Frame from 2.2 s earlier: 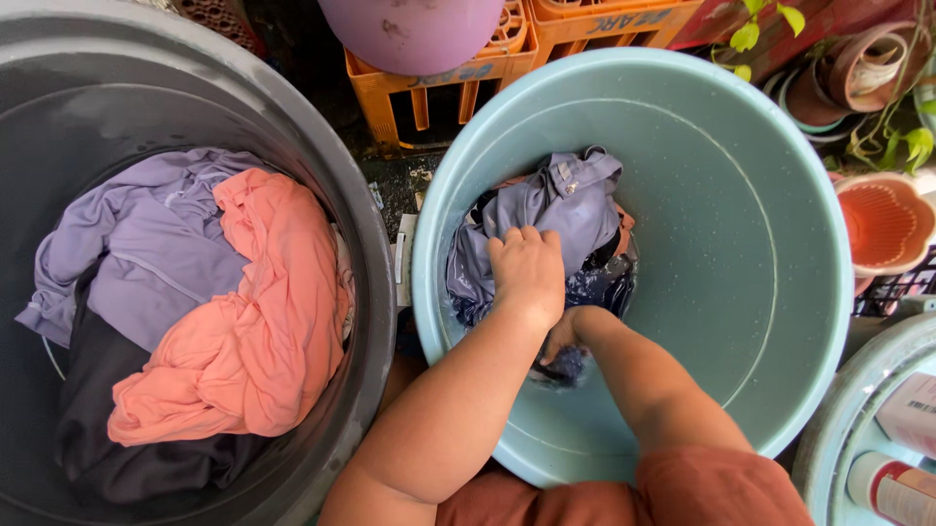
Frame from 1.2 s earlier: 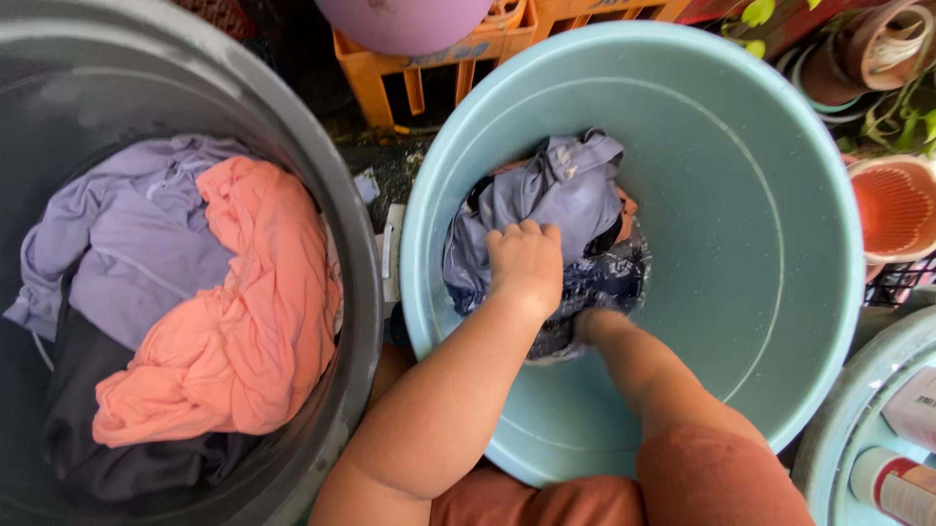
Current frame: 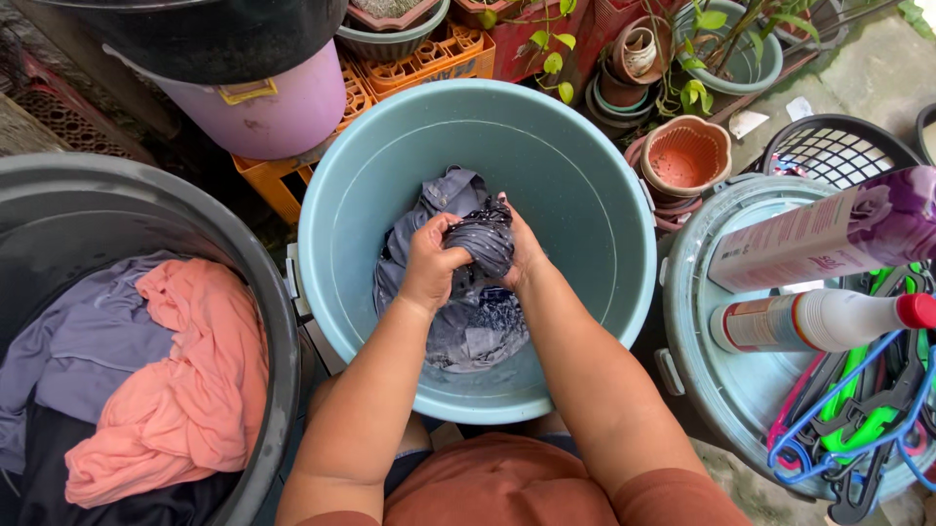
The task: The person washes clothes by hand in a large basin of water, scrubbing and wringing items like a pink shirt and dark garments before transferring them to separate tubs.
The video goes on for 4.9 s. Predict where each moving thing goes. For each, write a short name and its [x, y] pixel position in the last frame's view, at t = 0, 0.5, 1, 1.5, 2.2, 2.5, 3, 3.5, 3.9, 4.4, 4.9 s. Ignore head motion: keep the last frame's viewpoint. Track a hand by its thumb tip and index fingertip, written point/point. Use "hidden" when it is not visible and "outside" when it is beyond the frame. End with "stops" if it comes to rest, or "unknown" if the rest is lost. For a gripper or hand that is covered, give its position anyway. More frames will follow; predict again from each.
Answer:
dark polka-dot garment: [481, 241] [461, 229] [453, 230] [458, 250] [512, 298] [482, 286] [409, 257] [132, 319] [112, 322] [173, 311] [173, 311]
left hand: [472, 254]/[468, 230] [407, 202]/[433, 186] [415, 203]/[425, 194] [456, 210]/[475, 221] [532, 301]/[519, 297] [516, 299]/[509, 302] [379, 178]/[398, 199] outside outside [444, 274]/[442, 228] [435, 242]/[434, 197]
right hand: [504, 189]/[460, 219] [495, 208]/[477, 209] [479, 207]/[480, 199] [447, 317]/[409, 297] [421, 391]/[428, 367] [427, 365]/[422, 350] [391, 358]/[416, 323] [244, 323]/[229, 309] [374, 276]/[366, 247] [506, 307]/[501, 271] [466, 345]/[458, 328]

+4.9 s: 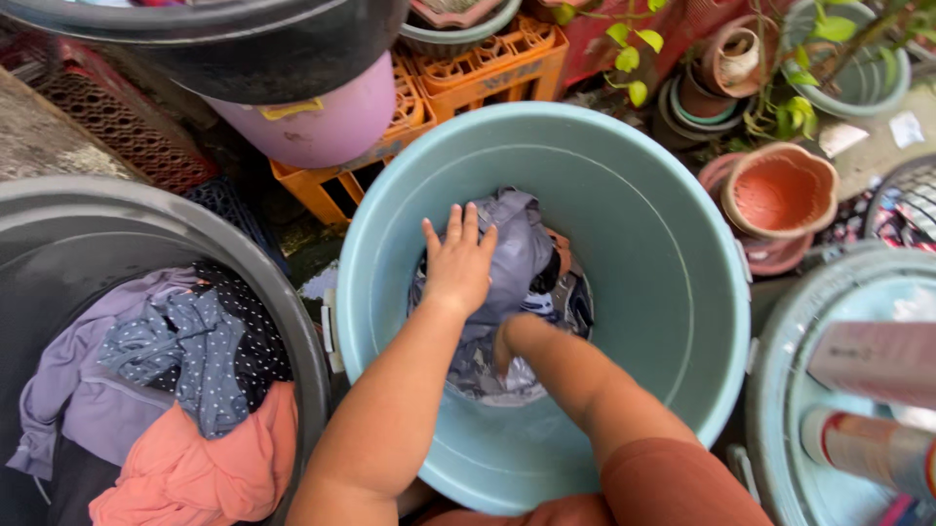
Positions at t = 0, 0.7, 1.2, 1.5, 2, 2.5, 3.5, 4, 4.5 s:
light grey garment with patterned trim: [497, 376] [499, 376] [587, 422] outside hidden [526, 402] [577, 370] [527, 469] [547, 477]
left hand: [486, 277]/[490, 226] [478, 270]/[494, 241] [530, 358]/[550, 320] [519, 281]/[540, 267] [519, 53]/[578, 37] [513, 239]/[508, 234] [501, 332]/[510, 275] [539, 287]/[514, 264] [505, 287]/[500, 266]
right hand: [503, 377]/[494, 353] [517, 324]/[510, 322] [735, 334]/[730, 308] [924, 299]/outside outside [506, 319]/[505, 234] [637, 187]/[620, 165] [512, 298]/[508, 250] [614, 226]/[602, 233]

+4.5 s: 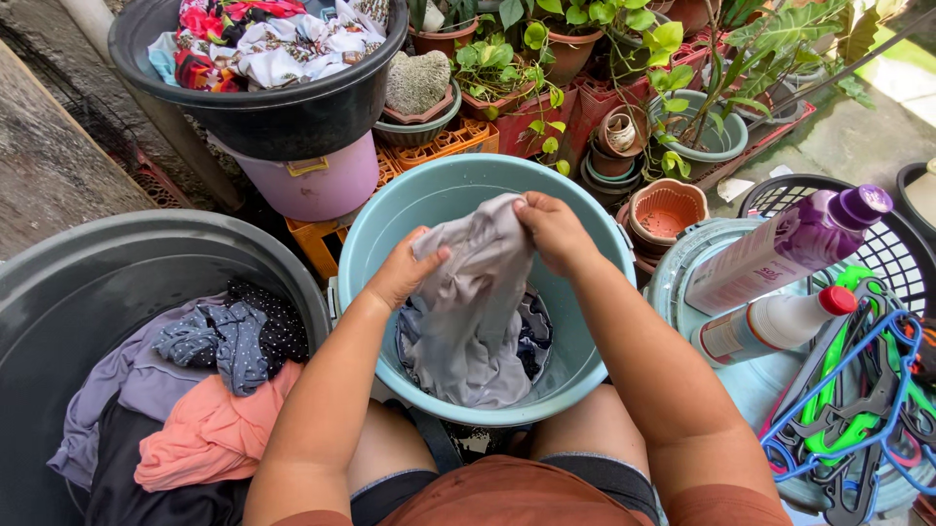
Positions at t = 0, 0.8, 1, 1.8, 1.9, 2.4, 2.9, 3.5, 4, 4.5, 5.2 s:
light grey garment with patterned trim: [471, 300] [471, 308] [466, 306] [505, 280] [523, 267] [473, 289] [485, 306] [548, 188] [471, 363] [495, 200] [440, 291]
left hand: [451, 252]/[448, 245] [462, 246]/[477, 243] [453, 238]/[472, 236] [447, 314]/[447, 304] [452, 292]/[449, 294] [484, 209]/[480, 196] [487, 226]/[492, 212] [489, 285]/[490, 249] [425, 351]/[431, 289] [484, 307]/[489, 271] [459, 266]/[456, 252]
right hand: [514, 204]/[509, 211] [500, 245]/[519, 239] [480, 269]/[480, 263] [626, 128]/[622, 127] [669, 107]/[666, 105] [481, 293]/[483, 278] [485, 271]/[484, 228] [667, 29]/[674, 16] [506, 321]/[500, 311] [607, 74]/[629, 30] [441, 310]/[471, 215]

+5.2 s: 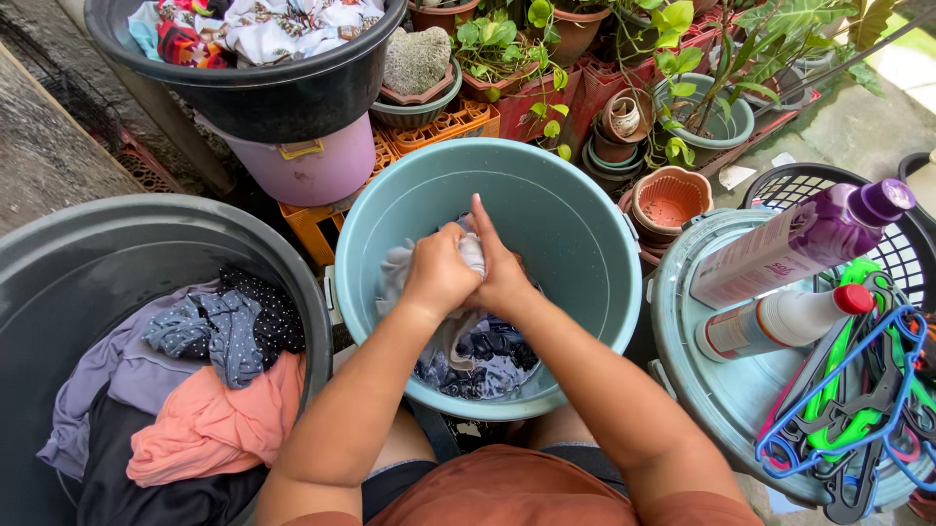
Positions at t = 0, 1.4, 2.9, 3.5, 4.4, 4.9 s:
light grey garment with patterned trim: [446, 278] [483, 273] [488, 230] [512, 203] [443, 217] [444, 207]
left hand: [466, 252]/[464, 238] [518, 260]/[504, 249] [505, 224]/[457, 173] [518, 281]/[521, 243] [494, 209]/[490, 196] [515, 243]/[499, 213]
right hand: [447, 298]/[481, 199] [480, 218]/[494, 218] [470, 263]/[478, 230] [473, 228]/[486, 178] [551, 232]/[480, 225] [464, 287]/[463, 244]

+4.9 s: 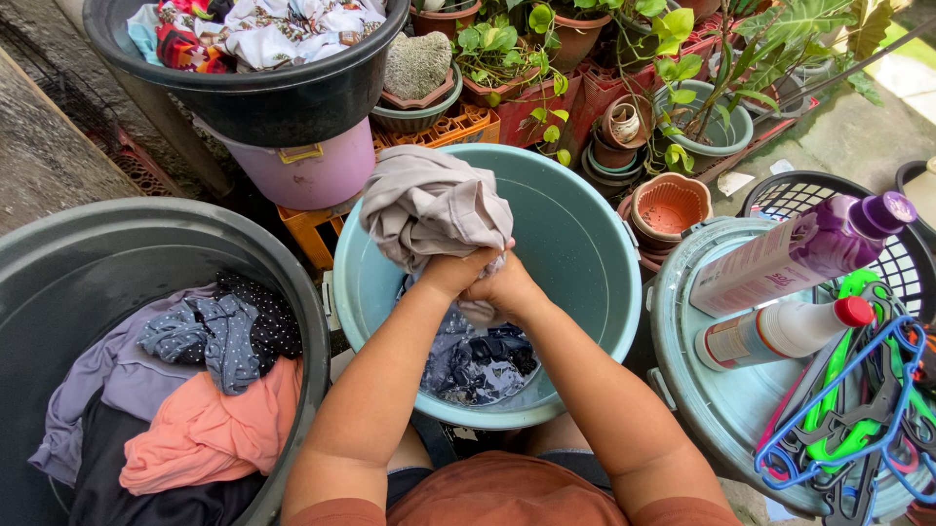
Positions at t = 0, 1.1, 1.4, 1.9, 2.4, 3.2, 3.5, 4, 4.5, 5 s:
light grey garment with patterned trim: [439, 216] [429, 236] [438, 238] [339, 230] [177, 371] [170, 388] stops
black garment with grey lining: hidden hidden hidden hidden [488, 357] [477, 365] [489, 360] [474, 361] [480, 327] [590, 212]
left hand: [510, 252]/[494, 221] [487, 251]/[483, 245] [492, 255]/[488, 248] [398, 242]/[399, 234] [284, 332]/[222, 323] [386, 288]/[350, 243] [389, 286]/[353, 242] [396, 285]/[362, 247] [463, 347]/[453, 267] [512, 181]/[509, 141]
right hand: [458, 295]/[458, 252] [479, 296]/[483, 262] [480, 299]/[491, 265] [453, 321]/[470, 246] [501, 317]/[499, 283] [463, 358]/[469, 345] [477, 381]/[480, 380] [432, 336]/[436, 341] [526, 261]/[520, 271] outside

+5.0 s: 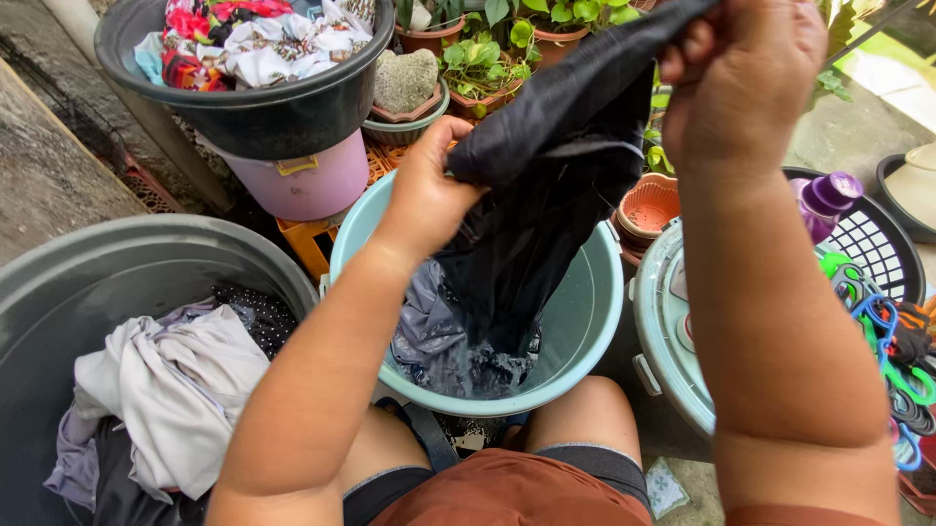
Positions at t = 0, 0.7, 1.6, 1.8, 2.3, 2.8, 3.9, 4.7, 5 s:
black garment with grey lining: [541, 197] [467, 302] [453, 322] [476, 310] [474, 313] [441, 306] [470, 313] [550, 165] [487, 247]
left hand: [483, 180]/[478, 144] [476, 224]/[479, 214] [453, 271]/[450, 243] [468, 281]/[475, 271] [494, 252]/[499, 253] [400, 216]/[404, 207] [427, 254]/[424, 248] [467, 286]/[467, 263] [409, 244]/[402, 230]
right hand: outside/[724, 10] [492, 341]/[492, 274] [507, 300]/[502, 286] [529, 268]/[527, 253] [497, 337]/[483, 306] [516, 285]/[519, 260] [523, 283]/[525, 262] [679, 88]/[686, 71] [590, 229]/[617, 216]

